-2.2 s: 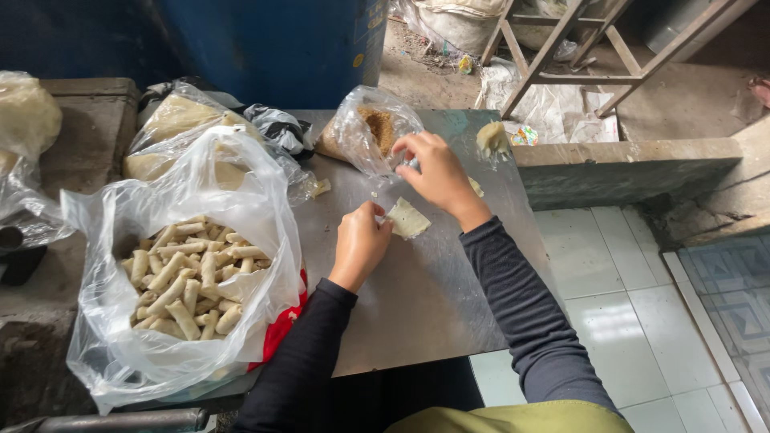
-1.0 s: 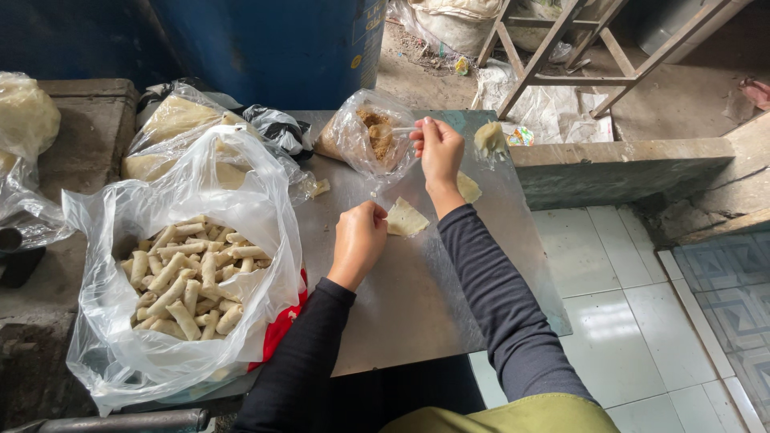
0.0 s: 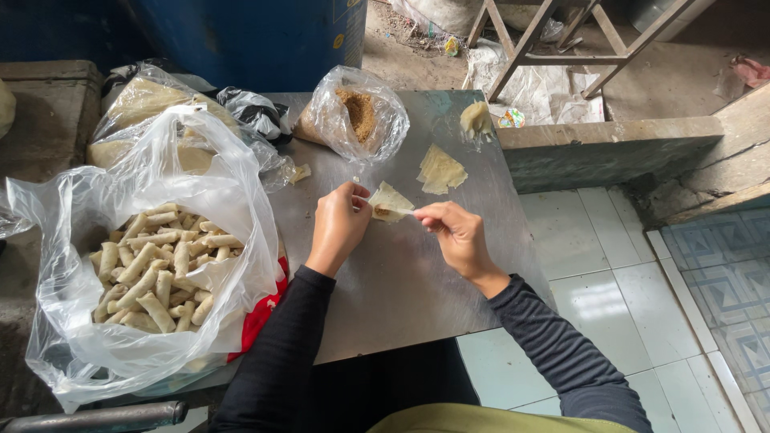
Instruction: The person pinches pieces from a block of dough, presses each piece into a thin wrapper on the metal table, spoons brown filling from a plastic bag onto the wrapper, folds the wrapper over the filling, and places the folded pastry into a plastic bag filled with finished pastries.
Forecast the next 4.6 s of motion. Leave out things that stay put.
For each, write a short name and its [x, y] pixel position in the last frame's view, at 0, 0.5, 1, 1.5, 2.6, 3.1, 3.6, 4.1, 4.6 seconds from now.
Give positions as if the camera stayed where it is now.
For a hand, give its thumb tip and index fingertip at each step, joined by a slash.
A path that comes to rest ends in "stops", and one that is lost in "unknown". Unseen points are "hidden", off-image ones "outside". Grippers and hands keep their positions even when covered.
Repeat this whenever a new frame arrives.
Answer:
small plastic spoon: [399, 210] [422, 208] [357, 115] stops
left hand: [363, 204]/[363, 194] [375, 204]/[367, 196] [374, 208]/[374, 197] [383, 212]/[376, 208] [385, 217]/[376, 211] [380, 215]/[375, 209] [381, 197]/[376, 194] [378, 190]/[374, 188] [374, 201]/[367, 196]
right hand: [430, 219]/[419, 213] [448, 220]/[442, 211] [394, 138]/[400, 114] [413, 208]/[419, 203] [391, 206]/[388, 201] [392, 212]/[395, 203] [390, 198]/[396, 194] [388, 191]/[394, 187] [389, 198]/[397, 194]

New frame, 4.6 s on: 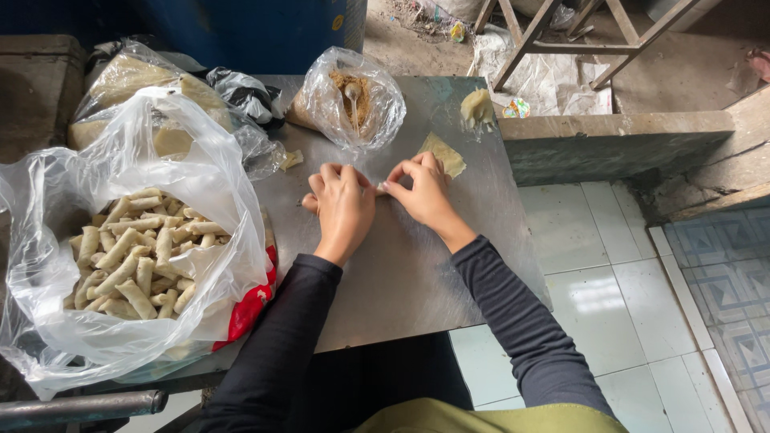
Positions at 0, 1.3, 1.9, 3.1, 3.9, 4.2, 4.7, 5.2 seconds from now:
thin pastry wrapper: hidden [460, 137] [441, 156] [469, 132] [389, 188] [390, 195] [387, 191] [381, 195]
left hand: [370, 191]/[362, 185] [151, 220]/[113, 204] [427, 185]/[432, 175] [435, 182]/[448, 160] [369, 188]/[370, 176] [369, 188]/[366, 184] [371, 204]/[359, 181] [358, 198]/[357, 193]
right hand: [385, 187]/[393, 183] [476, 128]/[474, 124] [441, 178]/[455, 160] [479, 128]/[485, 117] [416, 170]/[417, 165] [403, 142]/[403, 136] [359, 136]/[351, 119] [357, 87]/[360, 84]

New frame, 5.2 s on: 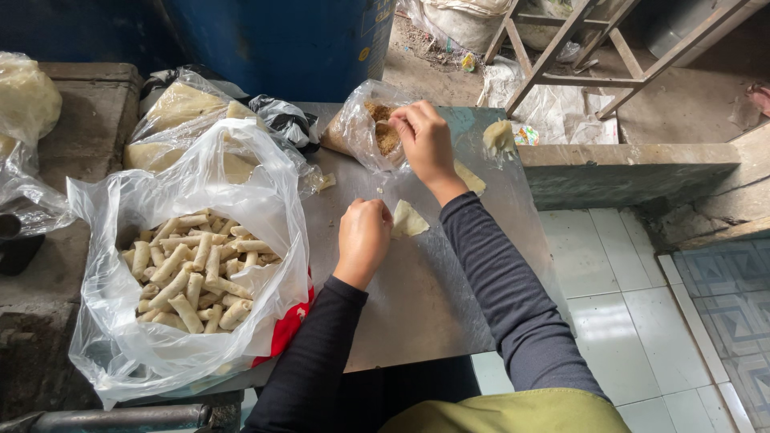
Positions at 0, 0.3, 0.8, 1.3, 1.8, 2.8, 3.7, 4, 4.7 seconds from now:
small plastic spoon: [390, 123] [398, 123] [404, 125] [425, 205] [414, 222] [429, 141] [384, 134] stops
right hand: [391, 119]/[393, 117] [406, 112]/[405, 116] [433, 111]/[423, 116] [466, 193]/[457, 196] [442, 229]/[434, 224] [463, 160]/[457, 150] [425, 225]/[430, 223] [410, 232]/[412, 217] [407, 241]/[405, 226]

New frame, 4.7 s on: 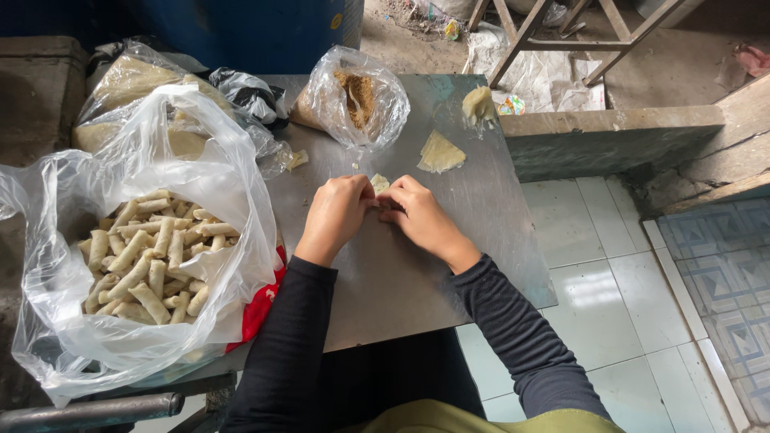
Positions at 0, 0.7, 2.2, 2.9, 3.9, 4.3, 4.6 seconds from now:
thin pastry wrapper: hidden hidden hidden hidden [433, 153] [440, 150] [468, 137]
left hand: [373, 199]/[367, 195] [371, 191]/[368, 189] [370, 193]/[370, 185] [371, 163]/[361, 164] [164, 248]/[143, 248] [427, 182]/[435, 163] [423, 182]/[429, 171]
right hand: [383, 215]/[381, 200] [382, 193]/[387, 184] [383, 189]/[387, 181] [386, 154]/[393, 154] [438, 149]/[446, 146] [444, 140]/[449, 141] [478, 121]/[478, 118]

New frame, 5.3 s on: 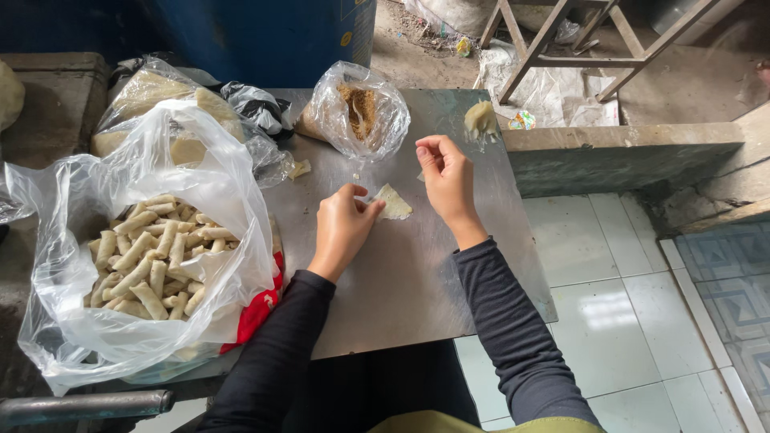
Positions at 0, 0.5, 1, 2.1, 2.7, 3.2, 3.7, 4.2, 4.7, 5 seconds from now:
strip of pastry wrapper: [300, 168] [300, 168] [341, 170] [390, 182] [383, 193] [389, 177] [380, 191] [388, 212] stops
small torn dough scrap: hidden hidden hidden hidden [357, 194] [322, 183] [286, 171] stops
left hand: [378, 202]/[362, 195] [343, 190]/[335, 195] [336, 176]/[332, 148] [377, 186]/[379, 189] [355, 177]/[355, 178] [293, 176]/[293, 167] [386, 194]/[379, 179] [370, 200]/[363, 198] [372, 205]/[357, 199] [367, 203]/[351, 201]
right hand: [417, 147]/[416, 144] [331, 162]/[326, 154] [353, 164]/[345, 154] [380, 188]/[385, 179] [384, 189]/[381, 187] [393, 188]/[384, 188] [386, 195]/[381, 193] [395, 201]/[395, 197] [398, 179]/[400, 177] [382, 131]/[372, 122]

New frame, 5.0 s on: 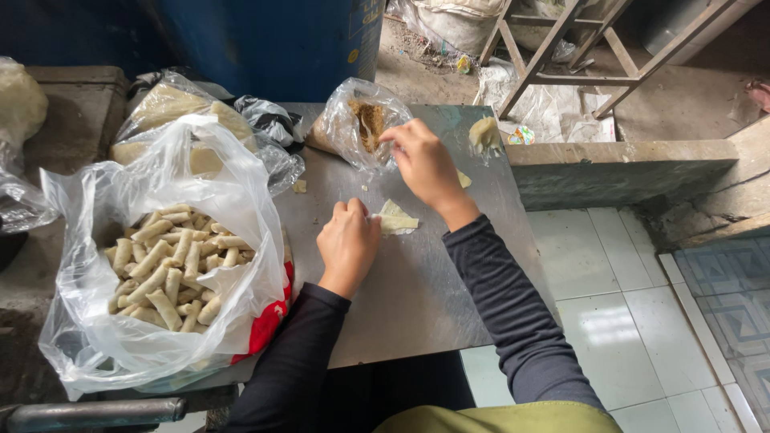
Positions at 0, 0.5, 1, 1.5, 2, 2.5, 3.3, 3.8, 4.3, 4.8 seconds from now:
small plastic spoon: [367, 130] [362, 121] [377, 119] [399, 124] [417, 211] [412, 219] [426, 202] [370, 130] stops
left hand: [378, 218]/[362, 216] [378, 224]/[367, 221] [378, 224]/[368, 220] [375, 218]/[364, 220] [378, 222]/[364, 226] [374, 219]/[368, 218] [368, 216]/[367, 210] [377, 219]/[378, 204] [388, 219]/[381, 213] [387, 224]/[386, 222]
right hand: [394, 149]/[384, 140] [367, 136]/[368, 132] [387, 113]/[384, 117] [442, 116]/[433, 117] [452, 207]/[441, 205] [440, 223]/[431, 217] [462, 209]/[455, 201] [416, 169]/[428, 152] [414, 222]/[419, 218] [400, 227]/[400, 213]

